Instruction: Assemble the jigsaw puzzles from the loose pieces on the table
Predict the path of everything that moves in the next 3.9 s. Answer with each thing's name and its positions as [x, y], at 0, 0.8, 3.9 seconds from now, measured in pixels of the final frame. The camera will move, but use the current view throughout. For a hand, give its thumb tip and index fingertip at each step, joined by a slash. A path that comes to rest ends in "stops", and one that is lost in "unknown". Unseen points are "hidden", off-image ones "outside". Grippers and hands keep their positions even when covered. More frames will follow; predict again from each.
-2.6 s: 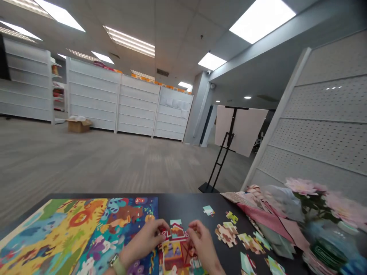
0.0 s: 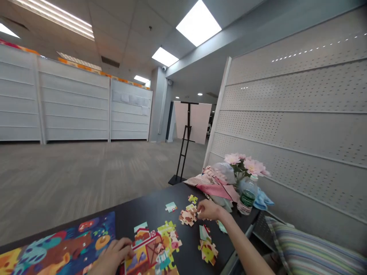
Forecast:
pale green edge puzzle piece: [205, 234] [159, 226] [125, 239]
mint green corner puzzle piece: [222, 226] [222, 226] [225, 217]
right hand: [194, 215]/[196, 211] [165, 221]/[164, 220] [225, 208]/[225, 210]

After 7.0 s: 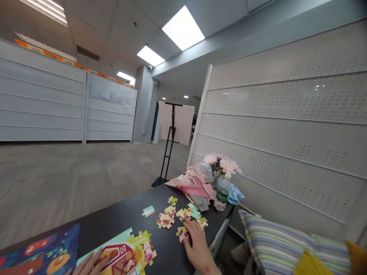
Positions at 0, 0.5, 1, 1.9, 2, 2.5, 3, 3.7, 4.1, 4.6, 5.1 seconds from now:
lime green puzzle piece: [192, 226] [192, 226] [192, 226] [192, 228] [190, 231] [174, 245] [150, 265] [147, 267] [147, 268] stops
brown, cream and green puzzle piece: [182, 234] [173, 248] [164, 252] [170, 236] stops
right hand: [187, 238]/[183, 223] [173, 249]/[172, 236] [171, 259]/[166, 246] [196, 231]/[196, 226] [196, 234]/[195, 228] [175, 249]/[177, 244] [156, 262]/[155, 253] [155, 260]/[153, 259] [157, 258]/[153, 262] [154, 261]/[152, 262] [167, 244]/[164, 243]

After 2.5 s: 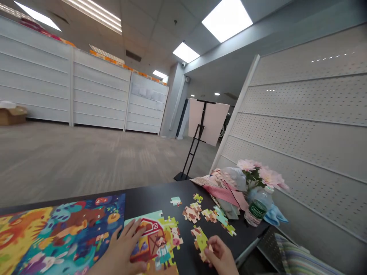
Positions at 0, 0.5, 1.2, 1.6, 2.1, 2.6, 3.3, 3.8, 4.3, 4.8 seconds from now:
lime green puzzle piece: [202, 243] [179, 253] [175, 253] [176, 254] [173, 254] [175, 257] [175, 257] [175, 257] [175, 257] hidden
brown, cream and green puzzle piece: [197, 233] [197, 233] [197, 233] [197, 233] [197, 233] [197, 233] [194, 237] [188, 248] [189, 250] [190, 244]
left hand: [138, 269]/[146, 229] [140, 270]/[145, 230] [140, 269]/[146, 229] [140, 269]/[146, 229] [139, 269]/[145, 229] [162, 272]/[173, 253] [169, 266]/[177, 260] outside/[180, 263] [179, 267]/[181, 254] [181, 257]/[181, 254]
right hand: [200, 247]/[202, 244] [181, 252]/[179, 243] [180, 250]/[178, 247] [182, 249]/[178, 250] [179, 250]/[177, 251] [193, 240]/[188, 237] [195, 247]/[193, 233] [190, 255]/[186, 253] [198, 253]/[192, 238] [194, 235]/[194, 233]

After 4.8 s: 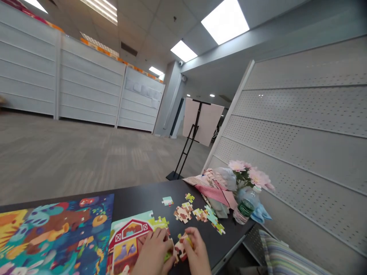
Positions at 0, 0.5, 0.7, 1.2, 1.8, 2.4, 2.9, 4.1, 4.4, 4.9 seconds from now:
brown, cream and green puzzle piece: [183, 244] [198, 238] [204, 236] [204, 236] [204, 236] [204, 236] [201, 235] [194, 239] [195, 237] [202, 228]
pale pink cow puzzle piece: [183, 215] [183, 215] [182, 214] [185, 214] [184, 245] [179, 251] stops
left hand: [173, 257]/[173, 255] [169, 256]/[172, 251] [168, 254]/[171, 251] [168, 259]/[172, 253] [169, 256]/[172, 256] [170, 257]/[178, 251] [170, 256]/[181, 250] [170, 258]/[180, 253] [171, 258]/[179, 253] [170, 254]/[177, 248]
right hand: [187, 235]/[187, 233] [186, 217]/[185, 208] [185, 220]/[182, 206] [186, 218]/[185, 213] [182, 245]/[180, 236] [189, 240]/[185, 232] [204, 244]/[203, 231] [193, 244]/[190, 244] [193, 241]/[190, 230] [201, 219]/[201, 216]

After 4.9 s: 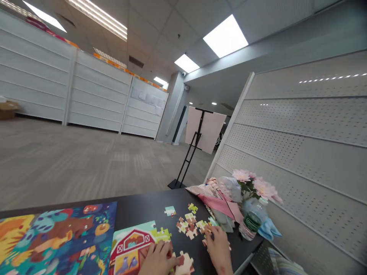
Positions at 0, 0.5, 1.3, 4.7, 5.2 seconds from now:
brown spotted cow puzzle piece: [192, 231] [195, 238] [178, 241] [180, 246] [180, 246]
left hand: [172, 269]/[180, 263] [174, 272]/[181, 263] [165, 271]/[171, 257] [167, 268]/[176, 257] [166, 268]/[176, 260]
right hand: [205, 231]/[204, 227] [197, 233]/[195, 224] [179, 237]/[176, 229] unknown

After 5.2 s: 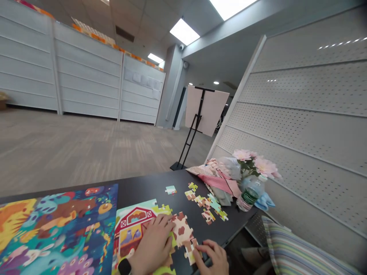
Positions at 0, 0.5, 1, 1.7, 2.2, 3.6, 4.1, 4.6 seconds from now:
yellow-green and brown puzzle piece: [200, 201] [200, 201] [200, 201] [201, 202] [199, 204] [180, 258] [182, 260] hidden
left hand: [168, 238]/[178, 231] [169, 238]/[177, 231] [169, 239]/[180, 235] [165, 238]/[178, 233] [167, 240]/[178, 233] [175, 256]/[181, 233] [175, 258]/[181, 232] [166, 240]/[178, 228]

